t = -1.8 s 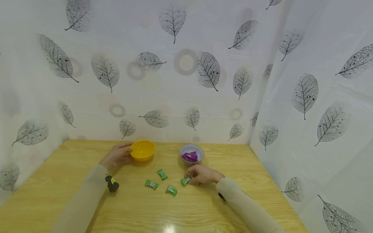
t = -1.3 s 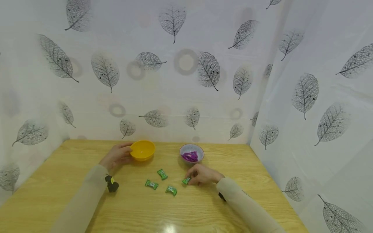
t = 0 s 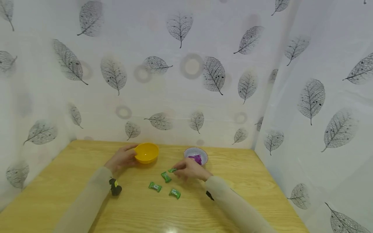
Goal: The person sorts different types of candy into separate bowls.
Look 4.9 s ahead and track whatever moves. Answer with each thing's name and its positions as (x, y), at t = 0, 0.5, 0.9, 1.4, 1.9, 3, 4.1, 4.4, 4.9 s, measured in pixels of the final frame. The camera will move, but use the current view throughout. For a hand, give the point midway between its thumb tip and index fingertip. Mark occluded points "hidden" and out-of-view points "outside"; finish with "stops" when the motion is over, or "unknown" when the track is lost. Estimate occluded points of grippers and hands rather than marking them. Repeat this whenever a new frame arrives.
green wrapped candy: (173, 170) (166, 160) (162, 157) (157, 152) (146, 157) stops
right hand: (173, 173) (165, 162) (161, 158) (156, 156) (155, 155) (166, 171) (176, 192) (175, 196) (176, 192)

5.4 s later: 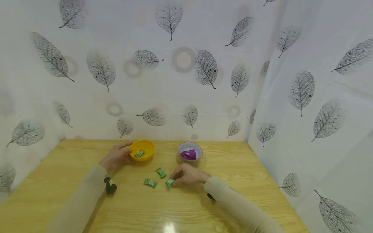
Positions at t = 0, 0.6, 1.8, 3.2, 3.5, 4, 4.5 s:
green wrapped candy: (170, 183) (167, 174) (156, 161) (143, 154) stops
right hand: (170, 184) (168, 176) (156, 165) (154, 157) (159, 159) (162, 167) (162, 175)

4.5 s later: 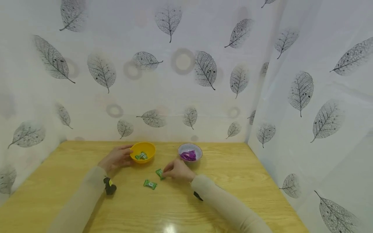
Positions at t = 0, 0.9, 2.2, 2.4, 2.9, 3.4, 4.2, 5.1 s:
green wrapped candy: (160, 173) (158, 176) (156, 165) (155, 162) (152, 156) (148, 152) hidden hidden
right hand: (162, 176) (160, 178) (157, 166) (156, 164) (154, 157) (149, 154) (149, 156) (150, 177)

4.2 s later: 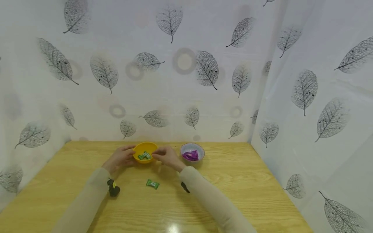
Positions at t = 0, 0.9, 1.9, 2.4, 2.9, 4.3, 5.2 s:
green wrapped candy: (153, 184) (153, 184) (152, 184) (154, 184) (154, 182) (146, 154) hidden
right hand: (151, 156) (152, 177) (154, 185) (155, 184) (155, 182) (147, 154) (149, 150)

